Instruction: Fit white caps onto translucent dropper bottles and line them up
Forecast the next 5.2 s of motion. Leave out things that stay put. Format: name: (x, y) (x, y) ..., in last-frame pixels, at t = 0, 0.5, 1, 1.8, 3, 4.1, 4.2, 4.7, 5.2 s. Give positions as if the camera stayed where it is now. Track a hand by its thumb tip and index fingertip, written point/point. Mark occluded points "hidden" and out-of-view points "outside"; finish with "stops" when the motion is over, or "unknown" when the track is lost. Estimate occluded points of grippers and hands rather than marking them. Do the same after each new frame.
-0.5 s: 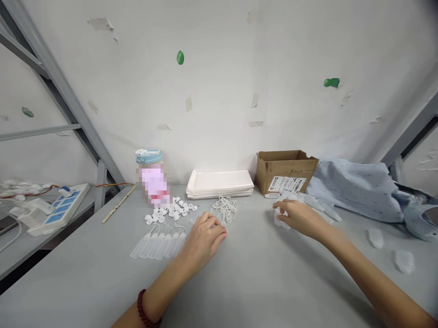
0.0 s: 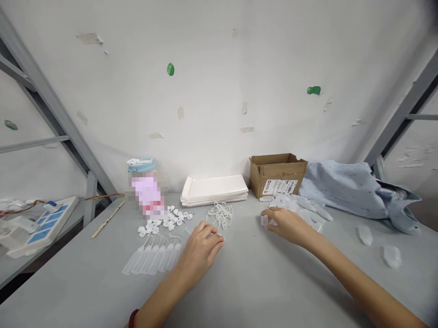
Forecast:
translucent plastic dropper bottle: (265, 220) (267, 219) (252, 222) (233, 241) (228, 242) (226, 239) (227, 239) (231, 239) (234, 242)
white cap with cord: hidden (221, 235) (220, 235) (227, 239) hidden hidden hidden (227, 231) (233, 232)
left hand: (221, 240)/(225, 244) (222, 241)/(226, 244) (224, 237)/(229, 239) (232, 245)/(235, 244) (226, 240)/(233, 239) (225, 239)/(231, 233) (226, 241)/(231, 232) (223, 239)/(230, 233) (237, 257)/(237, 233)
right hand: (269, 223)/(263, 219) (267, 212)/(268, 223) (252, 224)/(250, 215) (242, 246)/(232, 238) (230, 246)/(224, 241) (228, 246)/(223, 243) (229, 245)/(225, 246) (233, 245)/(233, 248) (231, 248)/(230, 243)

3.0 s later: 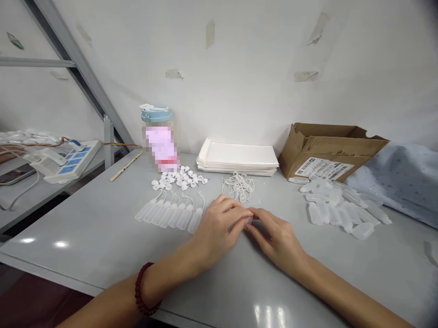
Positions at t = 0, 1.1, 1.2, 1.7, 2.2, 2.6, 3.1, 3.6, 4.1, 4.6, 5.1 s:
translucent plastic dropper bottle: (250, 219) (246, 214) (247, 214) (255, 217) (258, 221) (256, 224) (268, 234) (264, 233) (224, 229) (204, 223) (204, 223)
white cap with cord: hidden hidden hidden (251, 207) (257, 210) (254, 212) (266, 217) (261, 215) (226, 213) (208, 209) (207, 209)
left hand: (248, 216)/(256, 217) (245, 214)/(253, 209) (245, 216)/(253, 209) (244, 215)/(255, 210) (259, 238)/(266, 213) (254, 231)/(264, 211) (263, 245)/(274, 213) (254, 244)/(268, 214) (221, 241)/(230, 215) (199, 234)/(214, 213) (197, 234)/(211, 213)
right hand: (249, 223)/(243, 216) (247, 221)/(241, 217) (248, 222)/(242, 220) (254, 223)/(253, 226) (251, 225)/(250, 220) (248, 228)/(247, 220) (276, 212)/(255, 216) (267, 217)/(254, 217) (227, 219)/(225, 221) (211, 230)/(209, 219) (208, 237)/(206, 221)

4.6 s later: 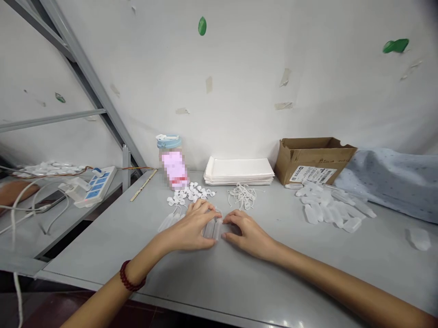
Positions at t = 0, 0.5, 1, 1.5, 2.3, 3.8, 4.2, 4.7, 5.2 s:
translucent plastic dropper bottle: (217, 230) (216, 230) (215, 230) (219, 231) (227, 231) (216, 230) (214, 230) (214, 230) (219, 232)
left hand: (213, 239)/(224, 221) (211, 240)/(222, 221) (216, 247)/(221, 220) (220, 246)/(223, 222) (229, 245)/(230, 226) (218, 241)/(222, 220) (213, 242)/(220, 221) (213, 245)/(221, 223) (218, 247)/(224, 222)
right hand: (224, 236)/(220, 227) (221, 242)/(218, 228) (221, 242)/(217, 228) (237, 223)/(234, 211) (233, 241)/(226, 226) (223, 229)/(218, 220) (220, 238)/(217, 224) (221, 239)/(218, 225) (228, 231)/(226, 219)

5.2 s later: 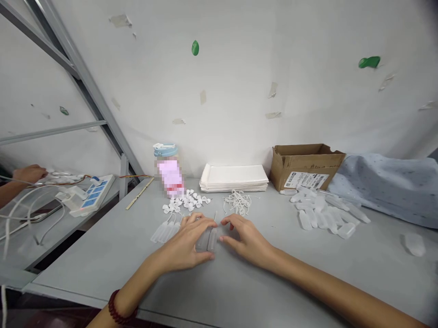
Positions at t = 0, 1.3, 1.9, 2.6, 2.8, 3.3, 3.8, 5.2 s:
translucent plastic dropper bottle: (212, 240) (206, 238) (197, 233) stops
white cap with cord: (215, 220) (210, 220) (198, 219) stops
white cap with cord: hidden hidden hidden (242, 211) (242, 213) (236, 208) (234, 210) (228, 212)
left hand: (211, 255)/(218, 229) (207, 251)/(216, 233) (203, 248)/(215, 235) (221, 234)/(223, 223) (227, 216)/(229, 214) (238, 211)/(235, 216) (230, 210)/(233, 216) (233, 211)/(236, 214)
right hand: (222, 239)/(220, 226) (218, 242)/(217, 230) (220, 242)/(217, 232) (245, 204)/(242, 206) (243, 214)/(244, 211) (239, 207)/(241, 211) (239, 202)/(241, 207) (307, 189)/(300, 189)

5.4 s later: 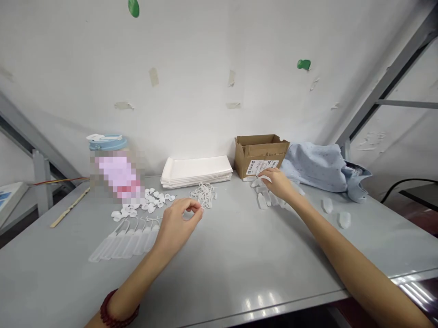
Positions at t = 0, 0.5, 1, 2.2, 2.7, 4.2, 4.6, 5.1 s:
translucent plastic dropper bottle: (264, 179) (261, 177) (226, 196) (215, 214) (215, 213) (212, 236) (195, 240) (186, 241)
white cap with cord: (196, 210) (202, 211) (202, 210) (205, 214) (202, 212) (211, 222) (196, 225) (188, 223)
left hand: (200, 209)/(201, 212) (205, 211)/(207, 214) (207, 211)/(206, 211) (210, 211)/(212, 213) (213, 209)/(216, 214) (210, 247)/(216, 223) (196, 252)/(201, 226) (186, 253)/(191, 231)
right hand: (264, 179)/(257, 178) (263, 179)/(257, 174) (233, 197)/(233, 192) (216, 221)/(213, 208) (216, 223)/(214, 209) (213, 223)/(210, 228) (207, 235)/(199, 226) (204, 255)/(189, 237)

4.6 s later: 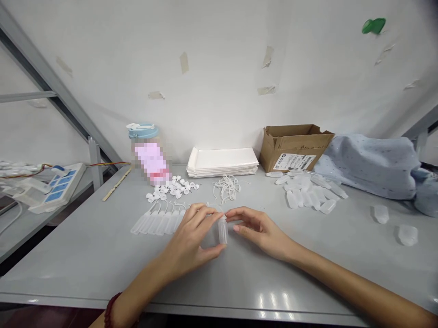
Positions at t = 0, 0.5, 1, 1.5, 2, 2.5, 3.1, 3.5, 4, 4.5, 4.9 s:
translucent plastic dropper bottle: (222, 231) (214, 230) (204, 227) (202, 229) (201, 227) (207, 230) (207, 230) (207, 230) (207, 230) (207, 230) hidden
translucent plastic dropper bottle: (274, 174) (274, 174) (274, 174) (274, 174) (274, 174) (274, 174) (274, 174) (272, 175) (273, 177) (274, 175) (250, 200)
white cap with cord: (222, 216) (214, 213) (206, 212) (205, 212) (205, 210) (205, 211) (205, 211) (205, 211) hidden hidden hidden
white cap with cord: hidden hidden hidden hidden hidden hidden hidden (222, 176) (228, 186) (230, 190) (240, 197)
left hand: (221, 242)/(227, 217) (212, 241)/(217, 221) (203, 240)/(210, 220) (200, 243)/(210, 220) (201, 241)/(210, 216) (209, 228)/(214, 209) (233, 194)/(233, 201) (224, 177)/(223, 177) (232, 186)/(234, 188) (233, 190)/(235, 191) (243, 196)/(248, 198)
right hand: (234, 228)/(225, 218) (231, 247)/(216, 226) (231, 252)/(217, 230) (218, 259)/(207, 237) (218, 249)/(208, 235) (237, 224)/(228, 214) (278, 179)/(271, 173) (276, 180)/(269, 174) (279, 180)/(269, 176) (276, 177)/(268, 174) (250, 206)/(247, 194)

